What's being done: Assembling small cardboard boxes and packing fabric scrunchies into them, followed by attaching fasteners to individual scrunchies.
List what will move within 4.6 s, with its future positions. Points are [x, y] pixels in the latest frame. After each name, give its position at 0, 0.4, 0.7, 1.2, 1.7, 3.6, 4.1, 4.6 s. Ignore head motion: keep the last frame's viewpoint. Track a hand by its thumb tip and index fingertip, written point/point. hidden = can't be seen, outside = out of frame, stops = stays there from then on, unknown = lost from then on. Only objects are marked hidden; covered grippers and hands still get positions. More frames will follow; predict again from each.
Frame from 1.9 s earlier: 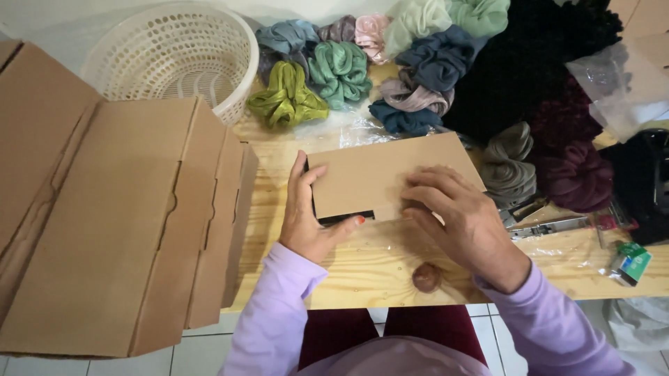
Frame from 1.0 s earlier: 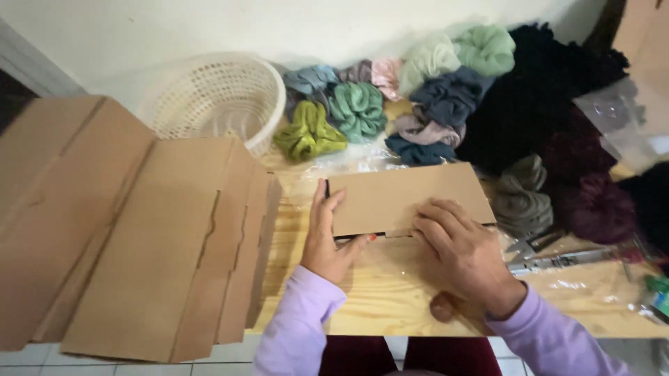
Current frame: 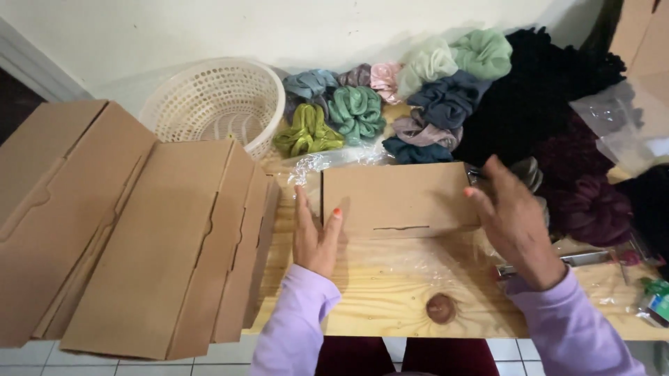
small brown cardboard box: [397, 201] [404, 194] [442, 174] [227, 179] [193, 197] [148, 200] stops
left hand: [341, 211]/[318, 193] [356, 220]/[319, 180] [379, 318]/[295, 241] outside outside unknown
right hand: [462, 210]/[459, 181] [439, 214]/[456, 176] [482, 173]/[494, 123] [173, 146]/[181, 67] [114, 161]/[120, 110] [562, 225]/[557, 207] [565, 246]/[557, 242] [530, 255]/[538, 243]

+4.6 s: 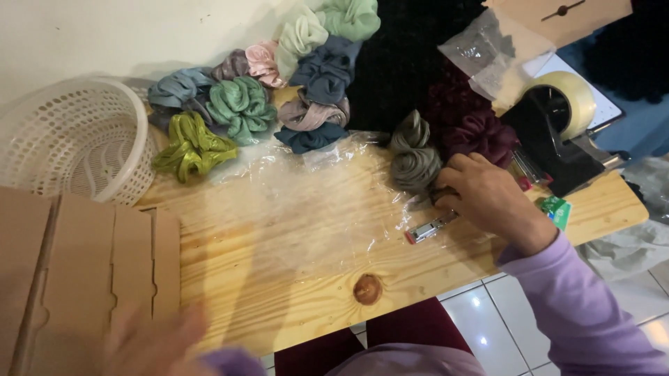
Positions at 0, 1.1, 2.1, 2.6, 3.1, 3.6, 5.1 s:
burgundy fabric scrunchie: [481, 138] [413, 161] [293, 173] [287, 165] [280, 164] [284, 161] [294, 163]
small metal thread snips: [441, 194] [459, 137] [299, 142] [300, 144] [293, 156] [294, 160] [303, 164]
right hand: [439, 205]/[443, 191] [446, 152]/[440, 148] [297, 157]/[282, 133] [306, 160]/[298, 151] [299, 167]/[277, 156] [299, 167]/[279, 152] [311, 168]/[292, 159]

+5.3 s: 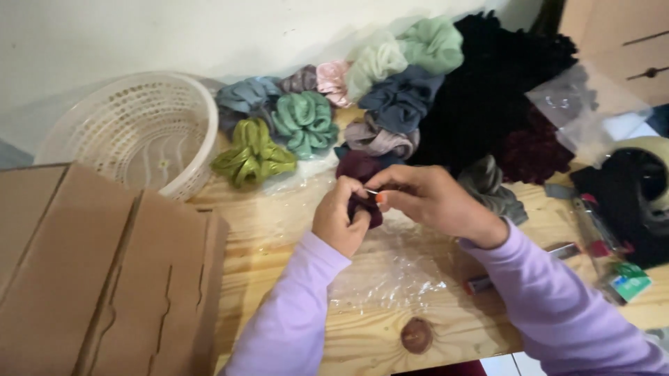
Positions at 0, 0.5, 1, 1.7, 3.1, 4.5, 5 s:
small metal thread snips: [376, 193] [374, 190] [379, 184] [384, 182] [388, 182] [388, 185] [391, 179]
left hand: [361, 206]/[361, 192] [358, 200]/[353, 190] [361, 196]/[349, 189] [357, 199]/[342, 168] [364, 199]/[349, 157] [365, 202]/[366, 192] [368, 204]/[366, 195]
right hand: [381, 196]/[366, 188] [379, 195]/[364, 184] [386, 190]/[370, 180] [395, 187]/[378, 180] [397, 186]/[376, 173] [398, 188]/[376, 178] [400, 187]/[376, 171]

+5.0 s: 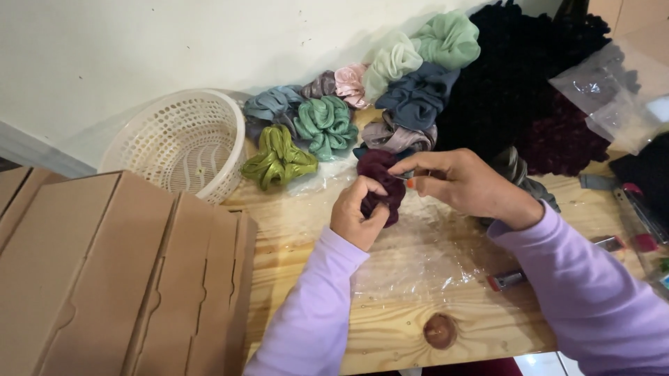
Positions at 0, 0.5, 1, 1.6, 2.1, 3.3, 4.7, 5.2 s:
small metal thread snips: [406, 176] [396, 198] [398, 181] [409, 177] [401, 192] [406, 180] [402, 188] [409, 181]
left hand: [386, 203]/[384, 193] [376, 190]/[368, 202] [388, 200]/[373, 205] [383, 206]/[383, 196] [385, 205]/[381, 197] [388, 198]/[369, 167] [397, 203]/[375, 172] [394, 205]/[380, 190]
right hand: [414, 184]/[390, 169] [403, 203]/[377, 192] [409, 183]/[389, 176] [421, 181]/[396, 172] [414, 193]/[390, 179] [417, 189]/[393, 174] [413, 191]/[395, 187] [422, 185]/[398, 177]

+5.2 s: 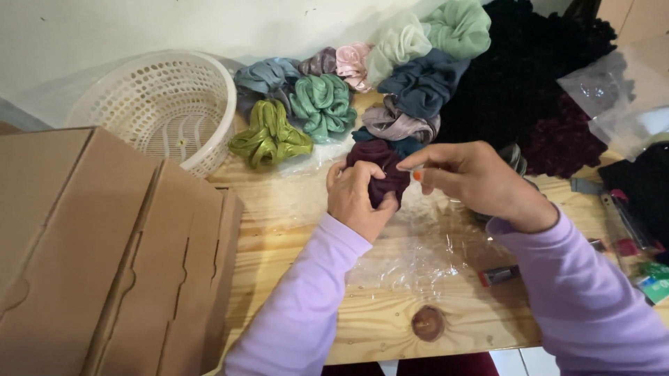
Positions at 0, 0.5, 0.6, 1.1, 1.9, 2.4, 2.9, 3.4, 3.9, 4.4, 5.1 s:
small metal thread snips: [413, 170] [405, 195] [406, 195] [414, 176] [416, 170] [408, 175] [413, 180] [413, 169] [412, 173] stops
left hand: [391, 195]/[379, 178] [382, 175]/[369, 179] [381, 178]/[364, 179] [379, 189]/[367, 180] [387, 193]/[378, 154] [397, 199]/[386, 188] [389, 189]/[375, 182] [383, 185]/[378, 153] [385, 188]/[388, 154] [395, 193]/[387, 186] [381, 186]/[368, 171]
right hand: [426, 176]/[402, 166] [421, 198]/[386, 181] [421, 195]/[389, 183] [426, 186]/[401, 176] [427, 175]/[401, 165] [422, 177]/[397, 166] [423, 179]/[400, 174] [426, 170]/[400, 159] [423, 171]/[399, 163] [420, 176]/[399, 170] [424, 178]/[396, 167]

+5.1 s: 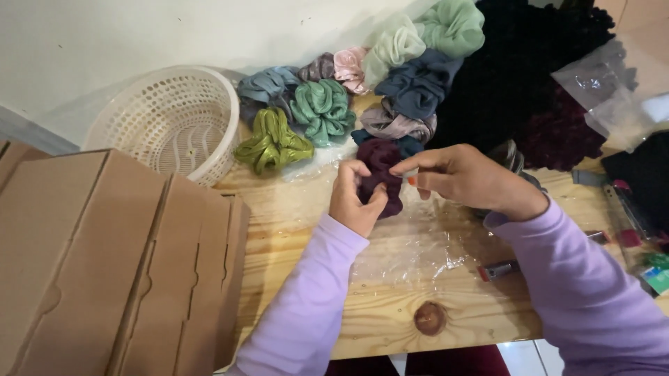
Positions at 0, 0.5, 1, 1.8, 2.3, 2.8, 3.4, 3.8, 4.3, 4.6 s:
small metal thread snips: [405, 175] [401, 188] [401, 181] [405, 173] [407, 177] [408, 178] [412, 171] [412, 175] [417, 168] [414, 176]
left hand: [382, 186]/[367, 172] [383, 187]/[366, 159] [384, 181]/[368, 174] [396, 188]/[385, 181] [396, 200]/[390, 192] [399, 192]/[383, 195] [398, 193]/[381, 193] [399, 195]/[385, 159] [392, 194]/[391, 185] [392, 195]/[390, 190]
right hand: [421, 178]/[393, 168] [411, 189]/[383, 177] [411, 185]/[388, 173] [416, 174]/[397, 168] [419, 176]/[401, 174] [416, 181]/[399, 181] [423, 174]/[402, 171] [421, 175]/[402, 176] [425, 170]/[405, 168] [423, 177]/[403, 174]

